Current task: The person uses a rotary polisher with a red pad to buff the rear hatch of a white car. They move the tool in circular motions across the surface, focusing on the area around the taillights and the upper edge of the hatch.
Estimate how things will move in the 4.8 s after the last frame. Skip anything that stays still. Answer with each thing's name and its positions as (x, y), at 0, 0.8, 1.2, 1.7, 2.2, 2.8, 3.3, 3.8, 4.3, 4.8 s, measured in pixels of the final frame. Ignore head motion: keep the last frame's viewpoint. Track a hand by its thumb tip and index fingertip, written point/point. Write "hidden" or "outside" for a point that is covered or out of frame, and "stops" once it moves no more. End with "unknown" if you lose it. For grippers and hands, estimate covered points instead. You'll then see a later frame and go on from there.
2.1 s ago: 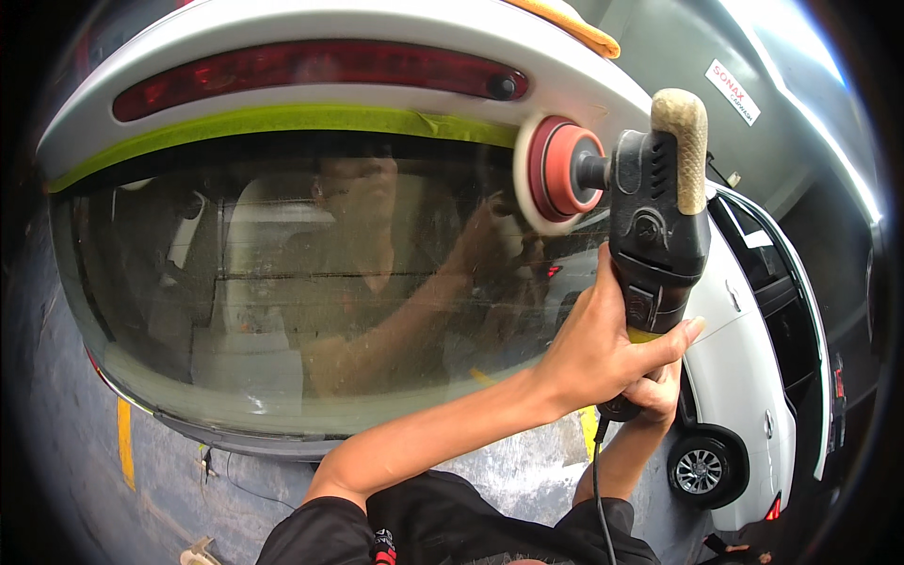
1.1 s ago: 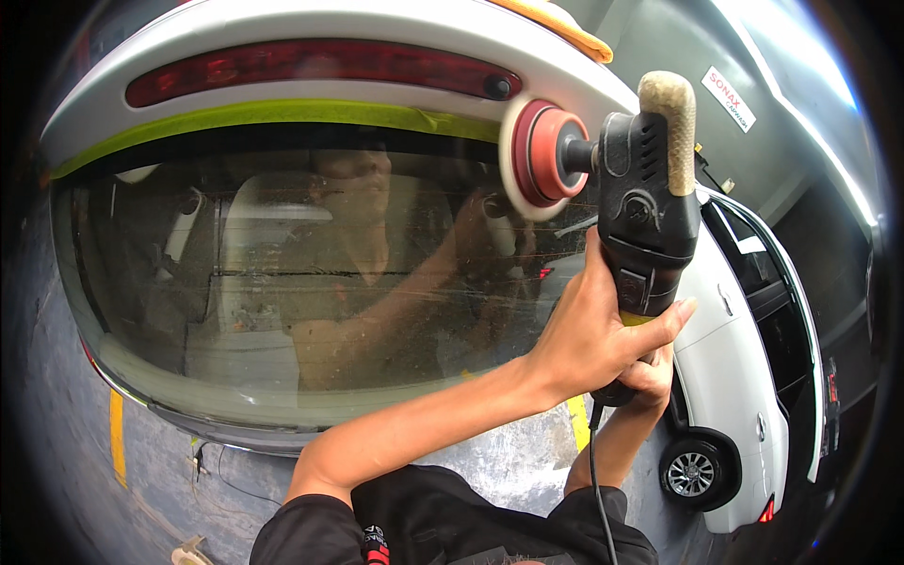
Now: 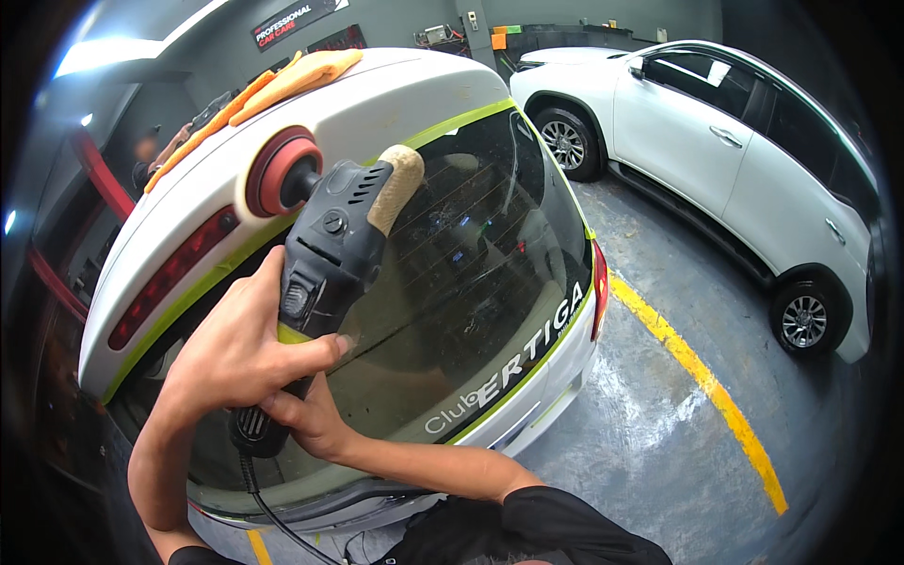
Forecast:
black rotary polisher with red pad: (328, 247) (341, 213) (392, 186) (455, 171) (355, 218) (422, 193) (518, 142) (443, 161) (546, 121) (462, 131)
left hand: (341, 342)/(308, 266) (368, 309)/(329, 222) (422, 267)/(395, 214) (452, 236)/(425, 190) (367, 294)/(338, 235) (404, 274)/(370, 208) (510, 194)/(466, 161) (505, 207)/(452, 160) (549, 168)/(506, 148) (523, 182)/(475, 140)
right hand: (262, 393)/(254, 338) (278, 385)/(270, 318) (401, 432)/(406, 383) (469, 428)/(471, 395) (279, 379)/(301, 331) (313, 335)/(292, 318) (448, 227)/(410, 225) (397, 326)/(368, 273) (504, 196)/(477, 189) (450, 283)/(417, 220)

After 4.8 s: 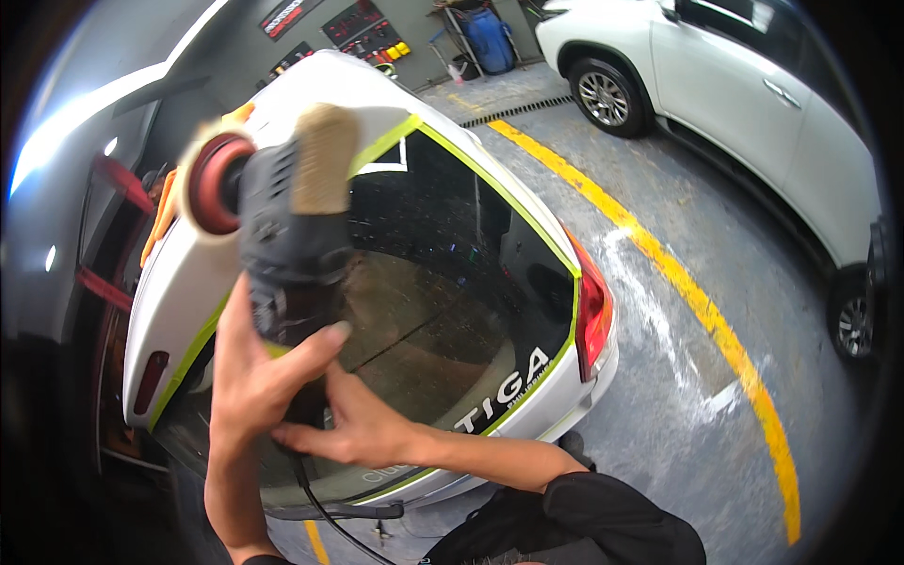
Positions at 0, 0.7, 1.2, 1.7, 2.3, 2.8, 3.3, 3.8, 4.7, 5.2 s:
black rotary polisher with red pad: (290, 247) (430, 182) (394, 235) (443, 180) (427, 196) (371, 258) (415, 200) (388, 226) (360, 255) (322, 307)
left hand: (335, 332)/(301, 259) (441, 257)/(386, 214) (414, 300)/(355, 252) (439, 252)/(389, 214) (439, 254)/(386, 208) (397, 324)/(339, 275) (414, 284)/(364, 242) (382, 317)/(338, 268) (346, 352)/(314, 294) (315, 395)/(280, 340)
right hand: (280, 439)/(286, 342) (348, 363)/(335, 322) (317, 441)/(295, 394) (339, 362)/(321, 321) (339, 387)/(317, 346) (308, 461)/(288, 422) (324, 397)/(304, 356) (305, 419)/(287, 383) (282, 431)/(272, 403) (260, 470)/(251, 438)

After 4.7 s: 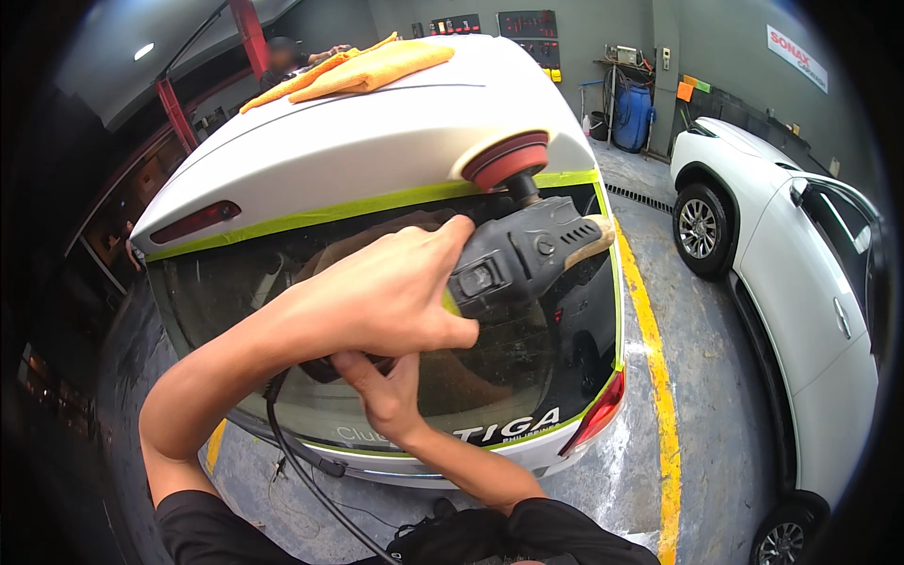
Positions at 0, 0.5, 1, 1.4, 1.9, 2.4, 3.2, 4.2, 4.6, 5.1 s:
black rotary polisher with red pad: (516, 257) (447, 273) (469, 270) (503, 262) (408, 283) (420, 285) (326, 299) (401, 279) (323, 288) (323, 298)
left hand: (455, 327)/(447, 258) (399, 345)/(389, 275) (419, 337)/(414, 261) (442, 326)/(439, 256) (360, 349)/(359, 278) (370, 346)/(373, 275) (287, 358)/(290, 291) (339, 334)/(356, 271) (269, 344)/(287, 275) (269, 348)/(286, 280)
right hand: (333, 355)/(335, 322) (276, 375)/(283, 339) (289, 359)/(300, 323) (320, 350)/(328, 323) (258, 373)/(262, 345) (268, 366)/(273, 340) (217, 384)/(220, 352) (254, 335)/(261, 315) (206, 347)/(215, 318) (206, 355)/(211, 330)

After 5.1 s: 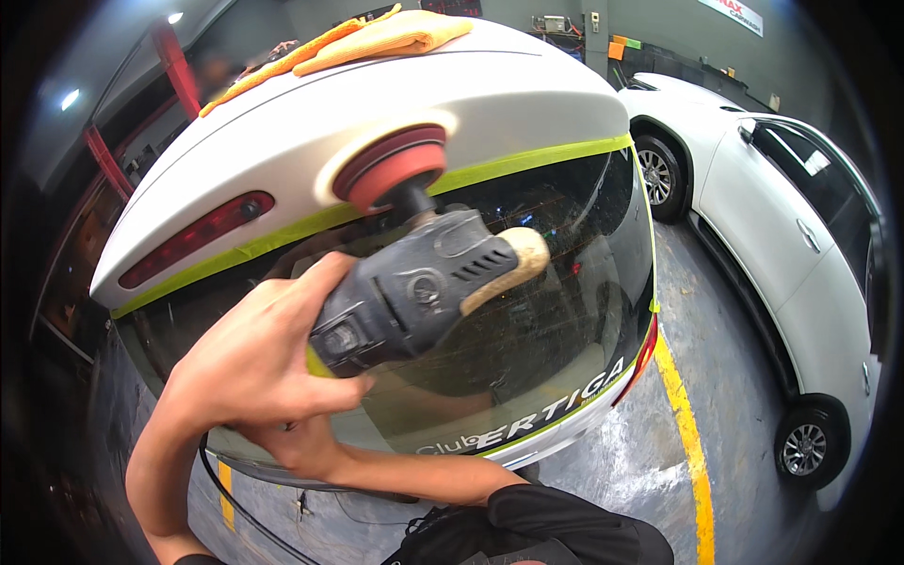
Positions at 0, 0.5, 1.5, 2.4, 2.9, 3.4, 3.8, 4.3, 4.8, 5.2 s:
black rotary polisher with red pad: (395, 304) (504, 254) (389, 298) (428, 284) (316, 332) (393, 297) (374, 302) (307, 328) (379, 302) (356, 313)
left hand: (360, 387)/(353, 290) (450, 341)/(438, 255) (354, 380)/(352, 284) (378, 373)/(374, 281) (291, 410)/(277, 328) (330, 378)/(333, 292) (314, 382)/(318, 298) (266, 405)/(265, 324) (316, 379)/(319, 296) (302, 392)/(298, 310)
right hand: (238, 422)/(235, 388) (298, 368)/(296, 339) (251, 407)/(247, 376) (269, 396)/(268, 369) (221, 439)/(213, 415) (232, 394)/(233, 367) (226, 397)/(227, 369) (202, 423)/(199, 397) (228, 391)/(229, 371) (224, 412)/(223, 388)

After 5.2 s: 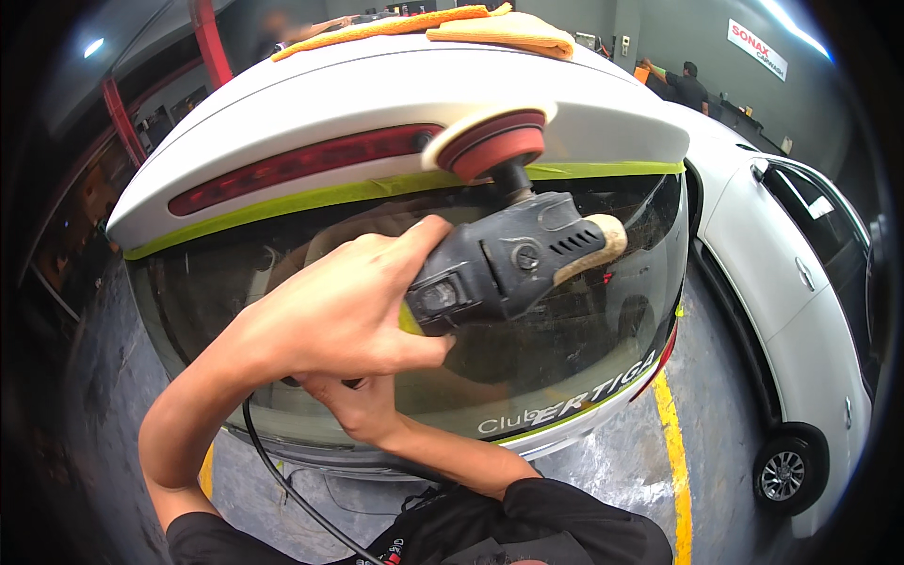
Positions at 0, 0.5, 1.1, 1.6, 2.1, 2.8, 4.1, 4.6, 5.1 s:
black rotary polisher with red pad: (494, 268) (427, 289) (547, 252) (427, 287) (417, 288) (533, 264) (610, 228) (545, 232) (702, 211)
left hand: (433, 343)/(431, 258) (391, 369)/(380, 282) (476, 326)/(474, 245) (395, 370)/(385, 281) (390, 373)/(375, 278) (462, 333)/(459, 248) (586, 307)/(558, 233) (562, 318)/(539, 238) (691, 263)/(658, 219)
right hand: (295, 370)/(297, 342) (258, 406)/(255, 372) (328, 351)/(332, 318) (260, 415)/(256, 381) (236, 424)/(236, 369) (298, 379)/(301, 338) (454, 351)/(461, 303) (415, 384)/(425, 316) (629, 292)/(616, 272)

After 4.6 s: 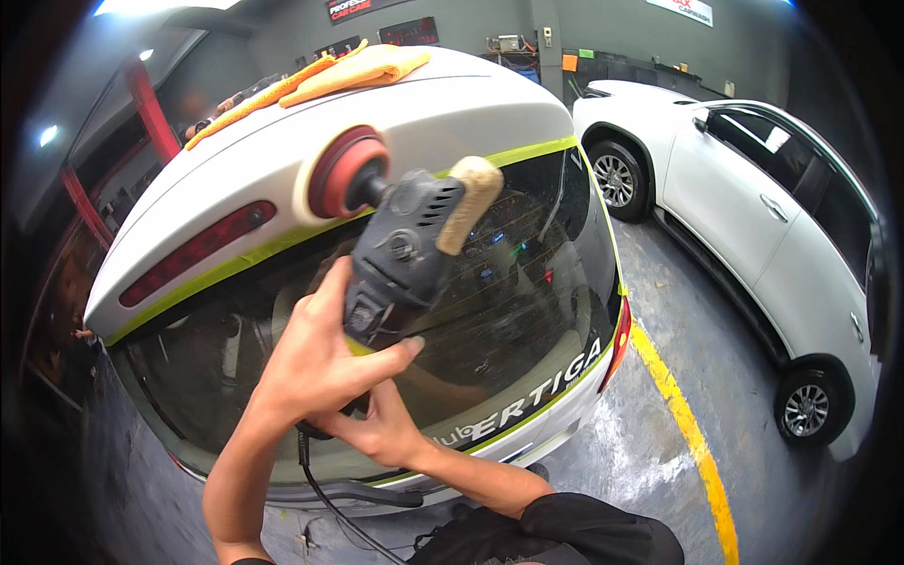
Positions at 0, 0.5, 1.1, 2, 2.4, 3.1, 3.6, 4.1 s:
black rotary polisher with red pad: (393, 261) (591, 181) (549, 202) (399, 260) (541, 190) (580, 178) (522, 201) (371, 259)
left hand: (410, 341)/(379, 270) (589, 242)/(545, 206) (554, 271)/(508, 226) (444, 330)/(406, 248) (563, 256)/(519, 206) (590, 239)/(551, 201) (534, 276)/(491, 210) (428, 330)/(382, 259)
right hand: (314, 418)/(315, 359) (514, 293)/(500, 276) (458, 347)/(453, 306) (346, 426)/(338, 363) (464, 332)/(463, 274) (508, 301)/(499, 272) (440, 349)/(436, 315) (353, 415)/(351, 348)

